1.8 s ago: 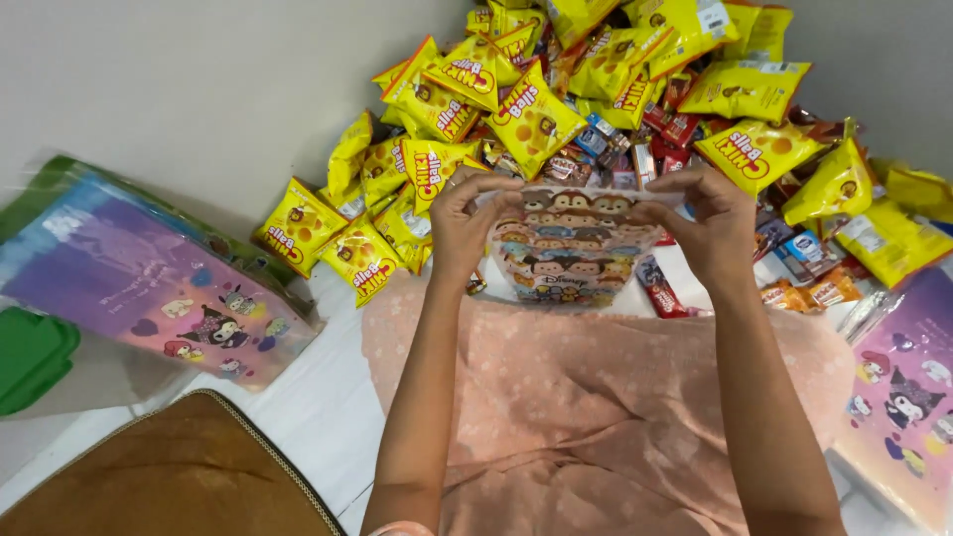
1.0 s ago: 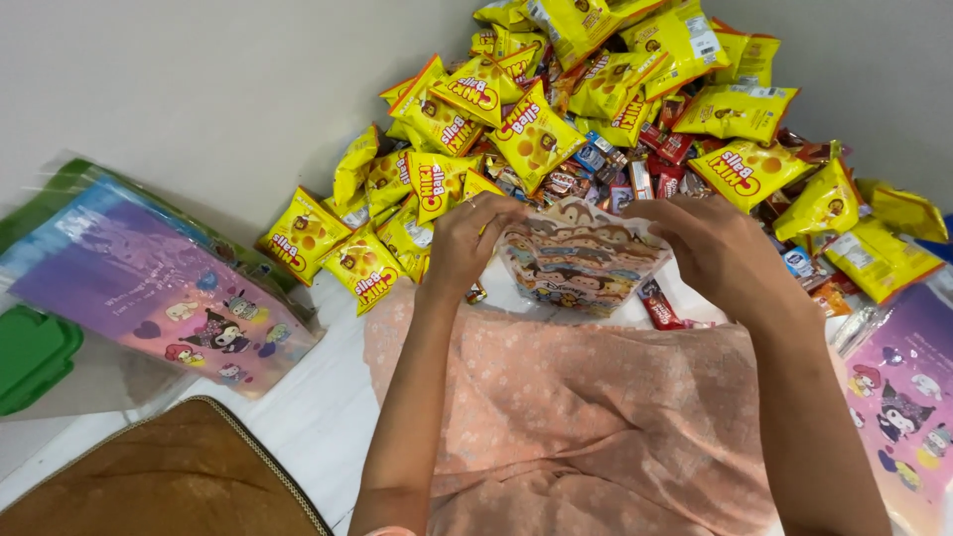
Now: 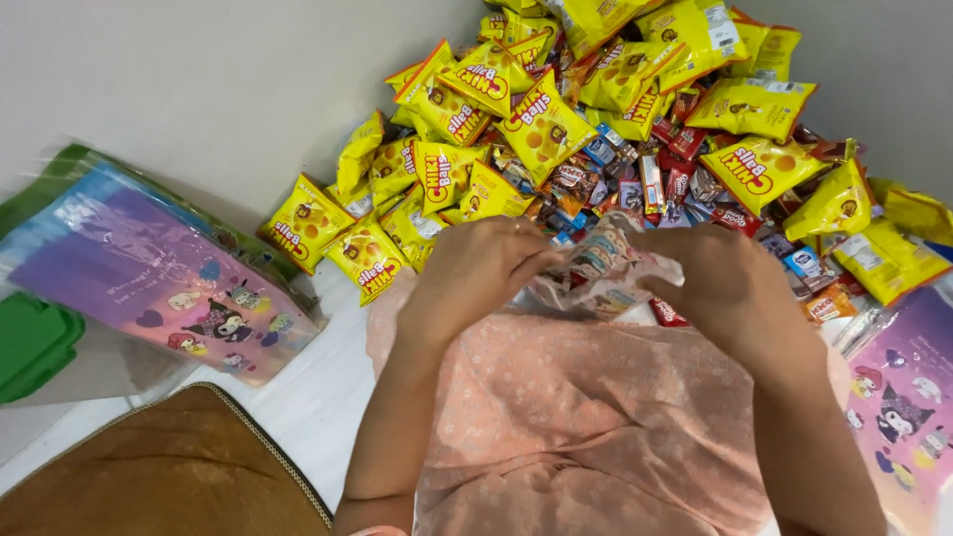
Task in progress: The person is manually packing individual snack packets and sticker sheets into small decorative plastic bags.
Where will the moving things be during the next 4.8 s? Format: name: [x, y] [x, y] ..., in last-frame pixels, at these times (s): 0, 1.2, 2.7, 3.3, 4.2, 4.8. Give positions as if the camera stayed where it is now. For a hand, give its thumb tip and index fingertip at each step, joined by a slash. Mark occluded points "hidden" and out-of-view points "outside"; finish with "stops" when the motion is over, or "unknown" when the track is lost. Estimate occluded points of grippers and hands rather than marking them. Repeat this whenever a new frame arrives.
clear Disney Tsum Tsum plastic bag: [599, 268] [582, 294] [587, 251] [591, 271] stops
red Good Time cookie packet: [666, 311] [666, 311] [666, 311] [654, 290] [672, 295] hidden
left hand: [557, 261]/[548, 260] [511, 298]/[542, 248] [511, 273]/[541, 225] [552, 333]/[554, 253] [509, 279]/[538, 244] [525, 261]/[537, 231]
right hand: [644, 283]/[634, 240] [662, 364]/[640, 268] [779, 234]/[797, 197] [657, 299]/[674, 279] [633, 255]/[612, 232] [625, 278]/[627, 250]

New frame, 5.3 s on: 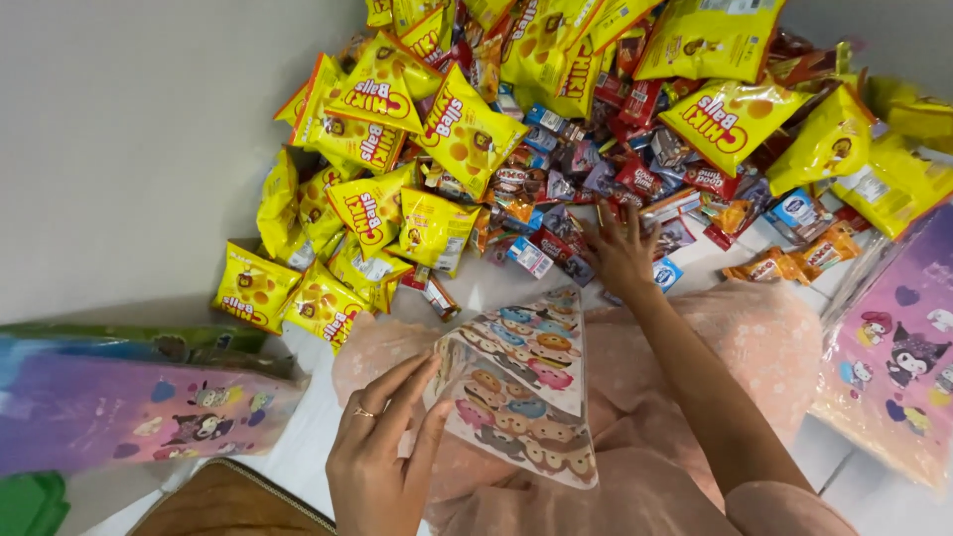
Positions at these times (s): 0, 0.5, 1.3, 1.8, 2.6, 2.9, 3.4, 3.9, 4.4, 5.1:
clear Disney Tsum Tsum plastic bag: [521, 387] [518, 387] [517, 382] [512, 374] [520, 386] [518, 390] [529, 405] [522, 392] [534, 382] [526, 380]
small pink candy packet: hidden hidden hidden hidden hidden [663, 238] [584, 393] hidden hidden hidden
left hand: [446, 401]/[436, 355] [446, 402]/[442, 362] [445, 398]/[443, 356] [444, 399]/[439, 345] [455, 425]/[452, 384] [440, 451]/[430, 408] [463, 454]/[461, 430] [438, 431]/[442, 423] [426, 420]/[437, 415] [429, 425]/[438, 414]
right hand: [578, 251]/[578, 218] [629, 264]/[608, 232] [599, 219]/[616, 177] [615, 198]/[623, 149] [689, 239]/[677, 249] [659, 244]/[660, 242] [600, 405]/[559, 367] [539, 447]/[493, 406] [593, 190]/[576, 188] [571, 207]/[566, 203]

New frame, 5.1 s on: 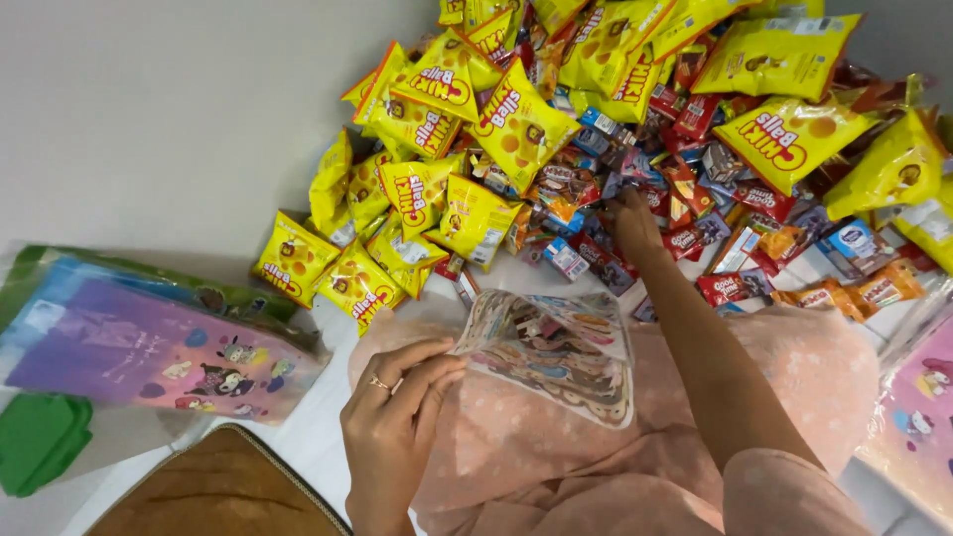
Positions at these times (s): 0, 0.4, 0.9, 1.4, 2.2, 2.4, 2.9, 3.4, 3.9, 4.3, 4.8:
clear Disney Tsum Tsum plastic bag: [551, 351] [553, 355] [557, 359] [553, 364] [554, 375] [554, 375] [554, 375] [553, 389] [594, 379] [556, 358] [562, 353]
yellow Chiki Balls packet: [417, 191] [417, 191] [417, 191] [417, 191] [364, 160] [429, 149] [481, 172] [476, 387] [476, 409] [525, 399] [527, 385]
small dark red snack packet: hidden [610, 213] [623, 214] [485, 357] hidden hidden hidden hidden hidden hidden hidden
left hand: [451, 368]/[462, 358] [453, 362]/[461, 353] [453, 370]/[458, 366] [451, 393]/[451, 361] [366, 176]/[360, 167] [418, 190]/[384, 131] [368, 251]/[376, 169] [351, 373]/[314, 349] [404, 371]/[398, 362] [499, 372]/[493, 353] [451, 402]/[456, 414]
right hand: [608, 215]/[604, 212] [593, 222]/[603, 211] [614, 216]/[616, 209] [559, 365]/[543, 340] [565, 295]/[569, 265] [484, 255]/[498, 144] [589, 239]/[581, 224] [608, 385]/[624, 347] [655, 338]/[672, 305] [656, 307]/[674, 280] [668, 284]/[683, 272]

